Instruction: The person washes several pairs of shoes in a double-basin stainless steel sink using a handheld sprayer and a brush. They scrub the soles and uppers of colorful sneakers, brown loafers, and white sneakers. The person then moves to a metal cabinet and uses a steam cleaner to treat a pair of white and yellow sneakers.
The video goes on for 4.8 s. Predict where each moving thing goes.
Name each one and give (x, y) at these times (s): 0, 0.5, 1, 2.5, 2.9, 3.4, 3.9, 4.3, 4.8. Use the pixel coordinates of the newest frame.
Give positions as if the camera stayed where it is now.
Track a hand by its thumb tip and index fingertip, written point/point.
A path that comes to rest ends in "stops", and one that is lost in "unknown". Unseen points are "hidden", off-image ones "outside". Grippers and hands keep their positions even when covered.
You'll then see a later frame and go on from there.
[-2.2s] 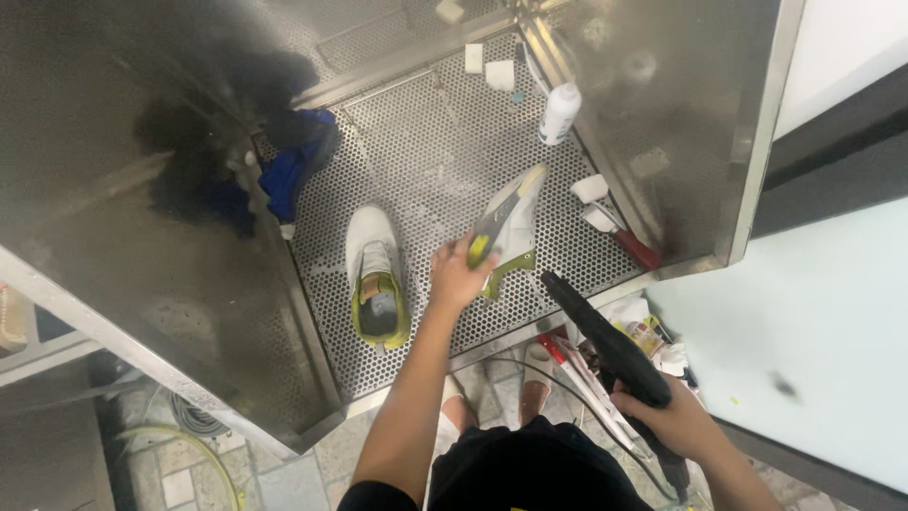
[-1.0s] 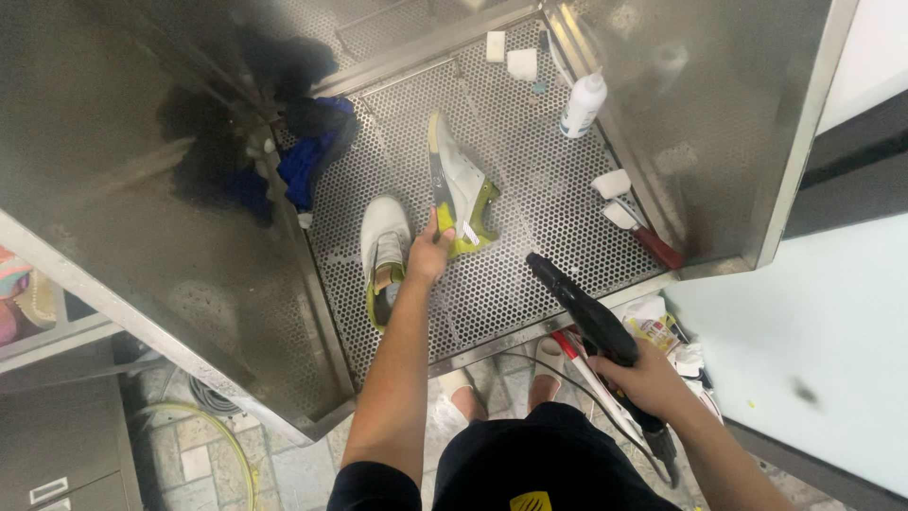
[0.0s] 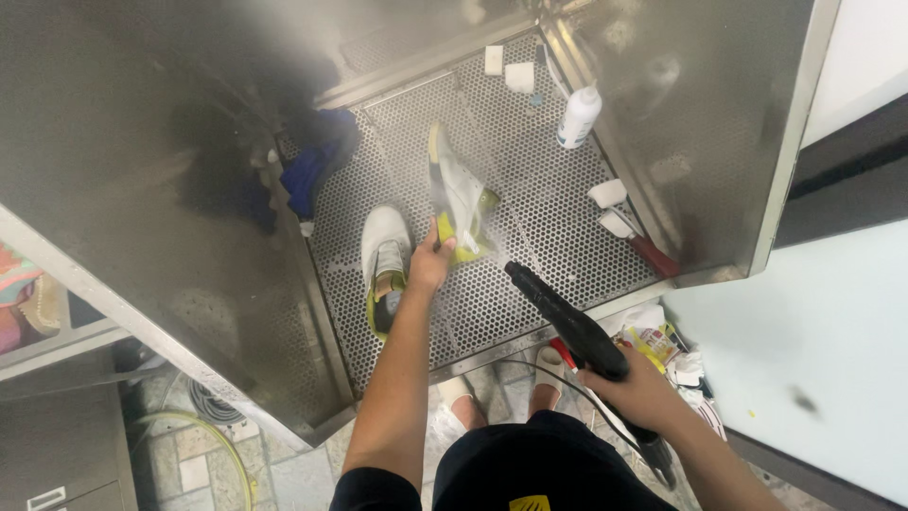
white and yellow sneaker: (458, 196) (457, 198) (457, 197) (459, 199) (463, 200) (515, 257) (503, 220) (513, 226) (511, 229)
black spray gun: (586, 341) (593, 324) (597, 327) (562, 343) (590, 336) (590, 354) (582, 362) (577, 364) (568, 361)
left hand: (454, 240)/(433, 217) (451, 240)/(430, 216) (452, 241)/(430, 216) (452, 242)/(432, 218) (448, 243)/(435, 220) (479, 296)/(462, 245) (482, 254)/(451, 221) (467, 247)/(459, 231) (467, 251)/(459, 234)
right hand: (580, 378)/(590, 366) (585, 363)/(595, 364) (588, 365)/(598, 369) (558, 382)/(565, 372) (579, 371)/(586, 373) (592, 402)/(602, 382) (593, 407)/(601, 383) (591, 413)/(605, 393) (574, 406)/(581, 383)

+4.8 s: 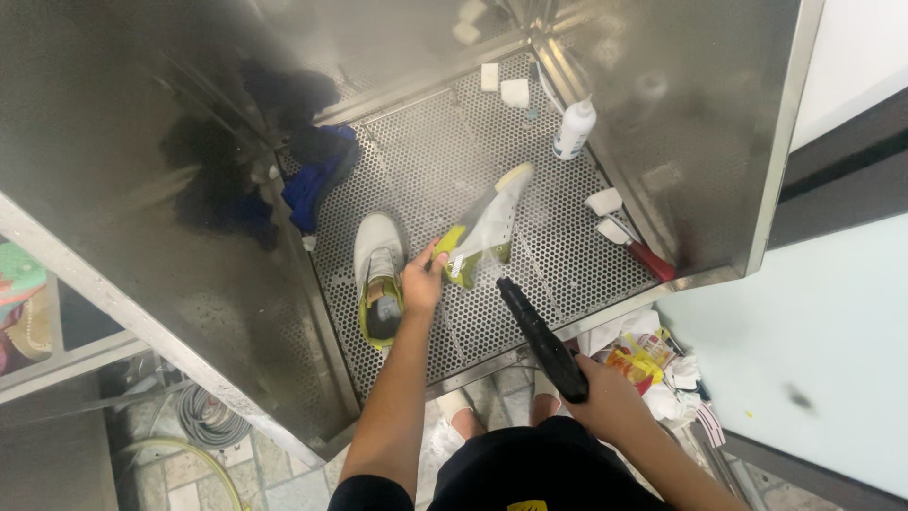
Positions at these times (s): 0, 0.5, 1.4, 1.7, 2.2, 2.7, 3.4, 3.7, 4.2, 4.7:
white and yellow sneaker: (485, 229) (483, 225) (468, 210) (467, 206) (445, 202) (421, 224) (433, 223) stops
black spray gun: (552, 352) (549, 360) (554, 352) (561, 348) (577, 336) (568, 335) (573, 318) (573, 334) (571, 345) (568, 337)
left hand: (445, 255)/(435, 238) (444, 257)/(432, 239) (445, 256)/(430, 236) (444, 251)/(429, 233) (459, 257)/(396, 236) (427, 264)/(393, 260) (447, 288)/(435, 268) (440, 289)/(434, 267) (441, 288)/(435, 265) (441, 287)/(429, 258)
right hand: (562, 395)/(567, 372) (558, 400)/(560, 374) (563, 392)/(566, 356) (567, 390)/(568, 361) (574, 374)/(582, 362) (568, 377)/(577, 372) (572, 361)/(586, 369) (575, 376)/(587, 379) (575, 386)/(590, 378) (571, 382)/(581, 375)

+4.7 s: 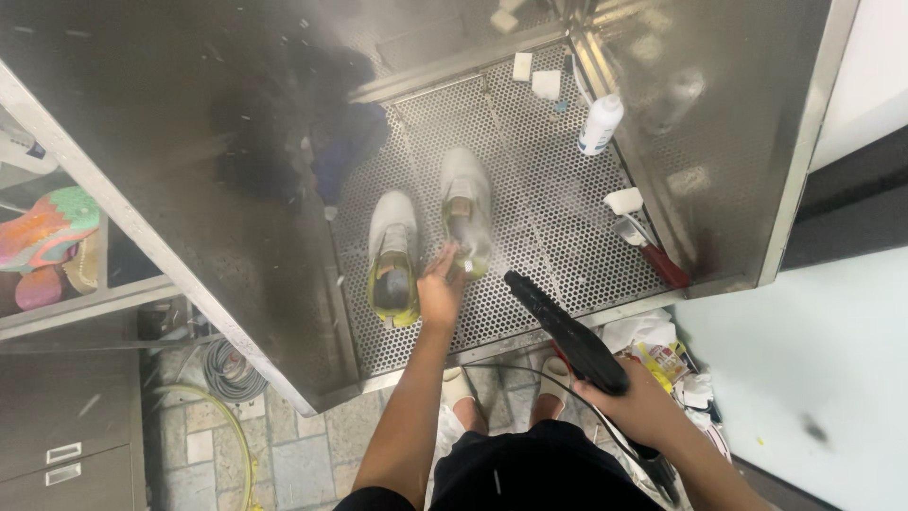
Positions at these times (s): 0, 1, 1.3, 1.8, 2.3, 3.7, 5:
white and yellow sneaker: (464, 210) (466, 198) (460, 207) (455, 211) (458, 220) (486, 269) (481, 241)
black spray gun: (579, 343) (589, 341) (586, 336) (582, 332) (592, 349) (577, 313) (607, 323)
left hand: (462, 277)/(455, 247) (473, 252)/(465, 251) (473, 265)/(459, 254) (469, 254)/(459, 249) (432, 231)/(431, 259) (493, 245)/(487, 233) (473, 226)/(466, 211)
right hand: (575, 388)/(587, 384) (583, 382)/(599, 373) (579, 377)/(590, 368) (575, 374)/(589, 377) (587, 394)/(598, 392) (576, 354)/(585, 340) (598, 362)/(609, 361)

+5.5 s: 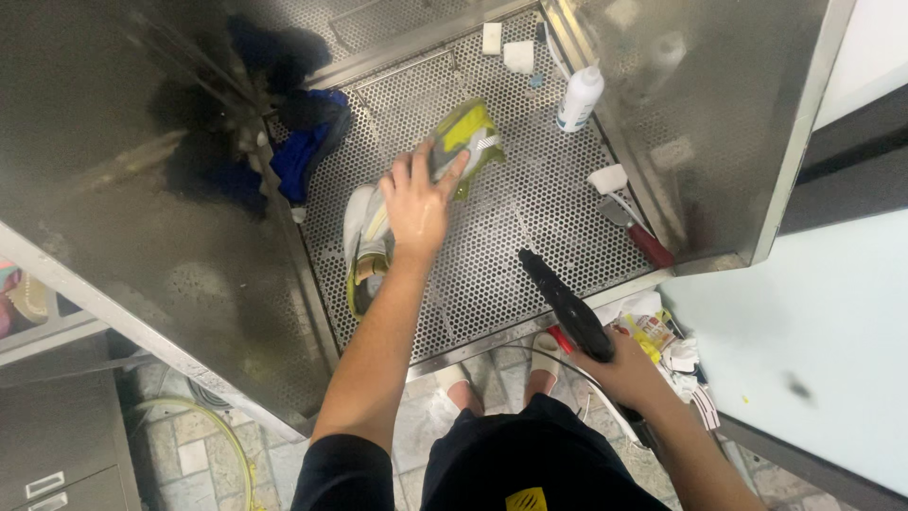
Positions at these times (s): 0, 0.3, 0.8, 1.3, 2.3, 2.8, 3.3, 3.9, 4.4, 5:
white and yellow sneaker: (440, 168) (451, 186) (453, 199) (468, 207) (473, 235) (461, 260) (470, 260) (469, 257) (468, 254) (465, 250)
black spray gun: (576, 317) (575, 312) (579, 295) (562, 281) (559, 276) (538, 275) (539, 277) (538, 276) (536, 274) (532, 271)
left hand: (439, 182)/(467, 150) (443, 199)/(469, 168) (449, 201)/(440, 171) (465, 219)/(461, 181) (443, 220)/(465, 203) (461, 228)/(465, 217) (494, 286)/(497, 245) (489, 283)/(492, 242) stops
right hand: (572, 357)/(589, 347) (570, 351)/(586, 343) (570, 335)/(579, 336) (554, 318)/(566, 325) (553, 305)/(556, 311) (549, 311)/(548, 313) (542, 306)/(548, 311) (536, 304)/(546, 308) (532, 304)/(545, 309) (527, 303)/(540, 310)

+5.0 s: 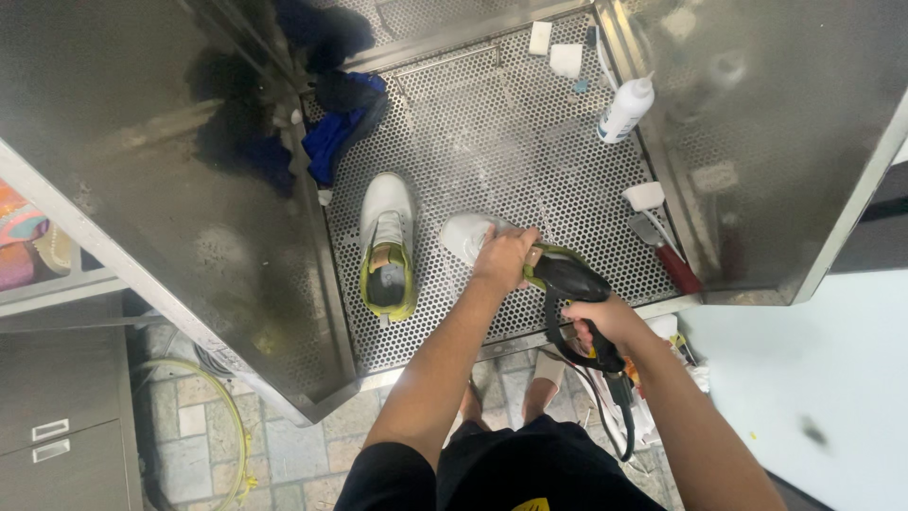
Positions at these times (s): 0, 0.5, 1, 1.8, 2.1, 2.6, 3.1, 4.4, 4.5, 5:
white and yellow sneaker: (506, 250) (510, 252) (507, 250) (511, 254) (523, 248) (513, 271) (474, 222) (486, 215) (488, 216) (521, 234)
black spray gun: (573, 280) (573, 287) (580, 288) (614, 313) (659, 318) (646, 310) (630, 309) (603, 286) (601, 288) (590, 293)
left hand: (522, 283)/(533, 242) (523, 282)/(533, 240) (521, 279)/(530, 236) (506, 289)/(529, 230) (507, 270)/(501, 236) (496, 252)/(516, 265) (493, 250)/(454, 217) (510, 236)/(469, 197) (511, 236)/(470, 198) (548, 260)/(494, 220)
right hand: (564, 312)/(576, 320) (561, 315)/(573, 324) (574, 319)/(588, 325) (610, 352)/(613, 345) (650, 365)/(652, 345) (631, 350)/(632, 338) (618, 354)/(621, 351) (588, 325)/(596, 329) (586, 327)/(595, 334) (576, 330)/(585, 338)

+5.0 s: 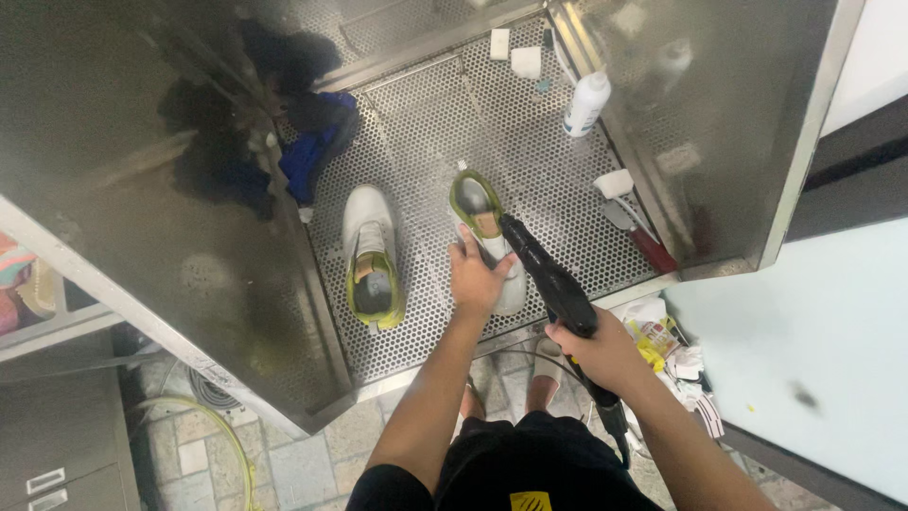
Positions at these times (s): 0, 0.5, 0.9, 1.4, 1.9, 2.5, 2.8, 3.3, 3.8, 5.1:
white and yellow sneaker: (488, 238) (483, 234) (486, 238) (489, 240) (491, 246) (481, 226) (485, 230) (491, 226) (483, 223) (480, 207)
black spray gun: (560, 291) (544, 290) (545, 284) (545, 283) (580, 303) (610, 311) (594, 324) (586, 327) (605, 319) (576, 315)
left hand: (517, 261)/(460, 227) (525, 275)/(479, 240) (523, 285)/(479, 241) (526, 288)/(481, 243) (489, 256)/(458, 215) (483, 223)/(461, 218) (437, 234)/(422, 218) (423, 236)/(435, 243) (507, 268)/(512, 257) (483, 228)/(457, 190)
right hand: (551, 330)/(561, 335) (534, 329)/(544, 332) (535, 325)/(548, 335) (532, 322)/(543, 328) (572, 352)/(581, 344) (595, 355)/(601, 351) (583, 367)/(590, 361) (578, 371)/(586, 356) (590, 362)/(597, 355) (565, 352)/(579, 335)

